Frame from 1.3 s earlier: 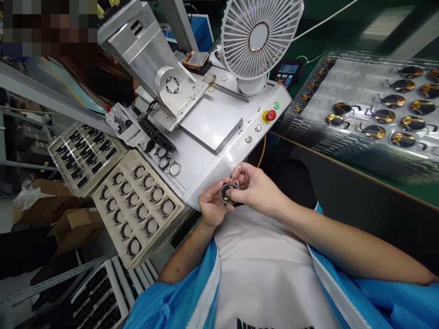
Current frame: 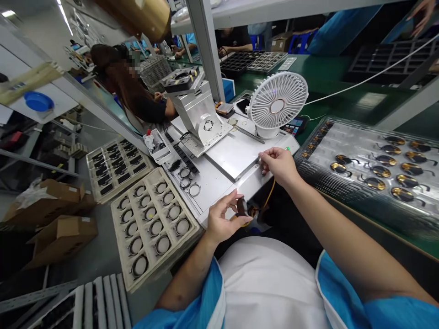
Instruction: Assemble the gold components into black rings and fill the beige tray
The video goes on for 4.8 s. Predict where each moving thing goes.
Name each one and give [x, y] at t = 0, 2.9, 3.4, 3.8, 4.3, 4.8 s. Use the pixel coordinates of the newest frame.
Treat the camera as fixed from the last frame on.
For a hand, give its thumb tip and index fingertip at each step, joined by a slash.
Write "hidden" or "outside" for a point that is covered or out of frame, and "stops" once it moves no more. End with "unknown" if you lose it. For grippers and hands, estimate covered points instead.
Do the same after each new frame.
black ring: hidden [207, 85] [207, 85] [245, 91] [291, 169] [282, 173]
black ring: [161, 187] [156, 191] [134, 189] [154, 101] [204, 76] [216, 55]
left hand: [250, 220]/[236, 191] [165, 196]/[164, 201] [150, 203]/[146, 206] [188, 100]/[184, 116] [224, 93]/[220, 93] [225, 115]/[214, 85]
right hand: [253, 150]/[264, 156] [254, 106]/[254, 100] [211, 94]/[201, 87] [247, 106]/[250, 87] [294, 173]/[291, 166] [276, 175]/[283, 154]

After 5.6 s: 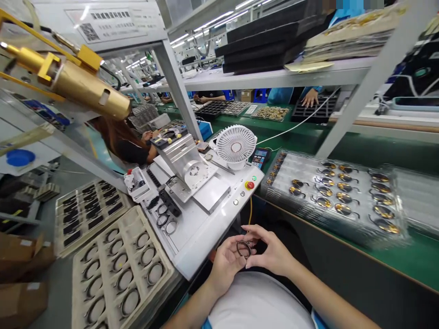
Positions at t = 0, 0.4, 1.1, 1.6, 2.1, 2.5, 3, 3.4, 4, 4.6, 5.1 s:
black ring: [244, 249] [234, 250] [238, 263] [228, 266] [224, 263] [227, 270] [235, 266] [233, 267] [220, 254] stops
gold and black disc with flex cable: [297, 183] [296, 189] [244, 224] [228, 241] [223, 236] [215, 233] [227, 230] [230, 233] [221, 252] stops
left hand: [244, 259]/[244, 237] [239, 255]/[235, 239] [240, 277]/[240, 239] [227, 280]/[229, 236] [223, 272]/[227, 235] [237, 291]/[216, 237] [247, 292]/[233, 240] [244, 280]/[235, 238] [225, 272]/[217, 241] stops
right hand: [243, 272]/[240, 231] [286, 189]/[284, 184] [253, 223]/[244, 225] [237, 235]/[236, 240] [227, 186]/[232, 187] [224, 216]/[232, 219] [229, 230]/[232, 231] [228, 240]/[235, 235] [220, 257]/[233, 252] [219, 256]/[229, 244] [217, 253]/[228, 242]

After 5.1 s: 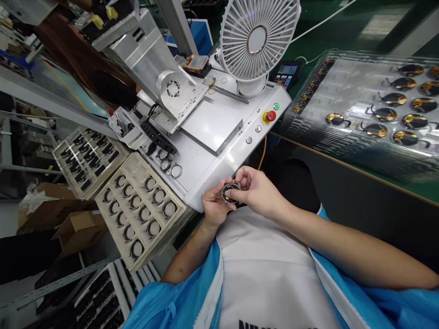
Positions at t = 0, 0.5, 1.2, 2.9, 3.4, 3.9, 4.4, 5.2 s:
black ring: [230, 193] [228, 187] [229, 173] hidden hidden hidden hidden hidden
black ring: hidden hidden hidden [137, 12] [137, 12] [137, 12] outside [279, 146]
black ring: [119, 180] [119, 180] [119, 180] [119, 180] [120, 185] [104, 185] [75, 158] [130, 1]
gold and black disc with flex cable: [231, 192] [228, 187] [229, 173] hidden hidden hidden hidden hidden
left hand: [235, 207]/[223, 182] [234, 201]/[219, 178] [242, 182]/[217, 160] [240, 201]/[236, 189] [123, 190]/[126, 186] [111, 188]/[116, 196] [86, 150]/[90, 152] [176, 18]/[159, 15]
right hand: [226, 193]/[237, 182] [220, 192]/[239, 187] [227, 149]/[240, 152] unknown

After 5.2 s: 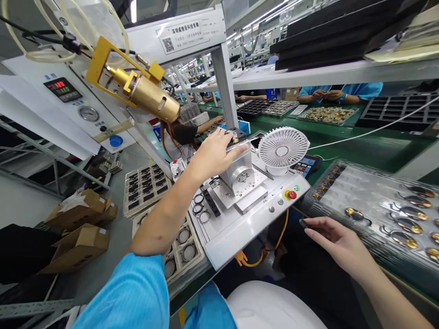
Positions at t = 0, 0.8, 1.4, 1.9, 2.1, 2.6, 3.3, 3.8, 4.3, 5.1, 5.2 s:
black ring: [303, 223] [295, 208] [274, 254] [262, 258] [264, 263] [262, 267] [256, 265] [267, 273] [268, 274] [252, 252] [253, 255]
gold and black disc with flex cable: [354, 214] [354, 214] [354, 214] [359, 212] [308, 219] [267, 238] [262, 237] [260, 230] [268, 234] [256, 251] [254, 253]
left hand: [247, 148]/[236, 138] [248, 275]/[254, 242] [272, 260]/[270, 241] [264, 267]/[262, 248] [265, 270]/[266, 245] [263, 281]/[265, 245] [253, 274]/[259, 239] [275, 297]/[256, 238] [274, 297]/[267, 260] [254, 269]/[250, 241] [255, 271]/[249, 242]
right hand: [305, 229]/[305, 223] [290, 211]/[295, 189] [268, 270]/[270, 243] [353, 213]/[363, 213] [318, 223]/[316, 224] [272, 241]/[263, 230] [264, 188]/[271, 190] [259, 235]/[258, 231] [263, 238]/[265, 236] [251, 255]/[264, 253] [251, 257]/[266, 251]

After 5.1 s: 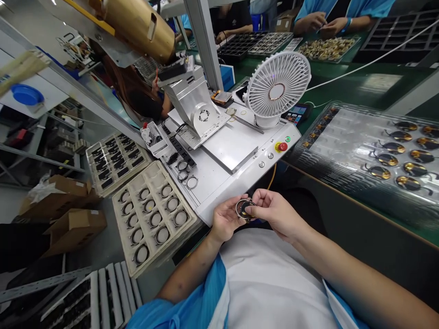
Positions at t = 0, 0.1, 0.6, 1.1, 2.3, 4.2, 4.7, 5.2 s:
black ring: [243, 208] [243, 211] [245, 210] [244, 209] [240, 196] hidden hidden hidden
black ring: [184, 57] [184, 57] [184, 57] [184, 57] [184, 57] [184, 57] [195, 65] outside
black ring: [144, 194] [144, 194] [144, 194] [144, 194] [144, 194] [141, 196] [123, 198] [121, 148]
gold and black disc with flex cable: [246, 207] [245, 209] [248, 208] [246, 207] [238, 195] hidden hidden hidden
left hand: [245, 222]/[239, 198] [246, 223]/[239, 200] [247, 224]/[239, 201] [247, 220]/[238, 200] [250, 207]/[235, 180] [146, 201]/[149, 202] [141, 199]/[139, 197] [148, 159]/[146, 155]
right hand: [242, 212]/[255, 206] [242, 213]/[256, 205] [245, 211]/[253, 202] [237, 212]/[250, 208] [241, 196]/[251, 199] unknown

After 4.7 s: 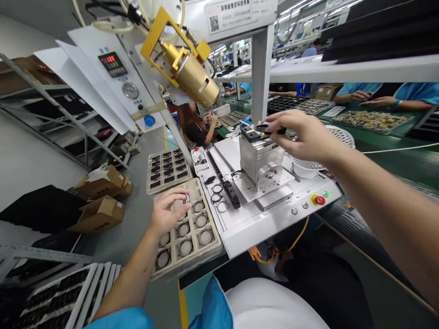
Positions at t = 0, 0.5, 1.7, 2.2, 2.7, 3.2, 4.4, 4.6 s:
black ring: [268, 129] [279, 109] [313, 215] [287, 253] [276, 252] [275, 264] [295, 280] [285, 272]
black ring: [182, 199] [205, 165] [276, 122] [276, 122] hidden hidden hidden hidden
gold and black disc with flex cable: outside outside outside outside outside outside [306, 238] [299, 247]
left hand: [190, 204]/[188, 202] [211, 177]/[212, 173] [255, 201]/[259, 167] [285, 268]/[284, 245] [288, 265]/[286, 243] [289, 280]/[282, 259] [308, 301]/[303, 243] [292, 284]/[294, 241]
right hand: [276, 140]/[269, 137] [278, 121]/[281, 107] [315, 216]/[322, 194] [302, 270]/[299, 235] [415, 219]/[411, 211] outside [311, 237]/[303, 232] [305, 245]/[301, 248]

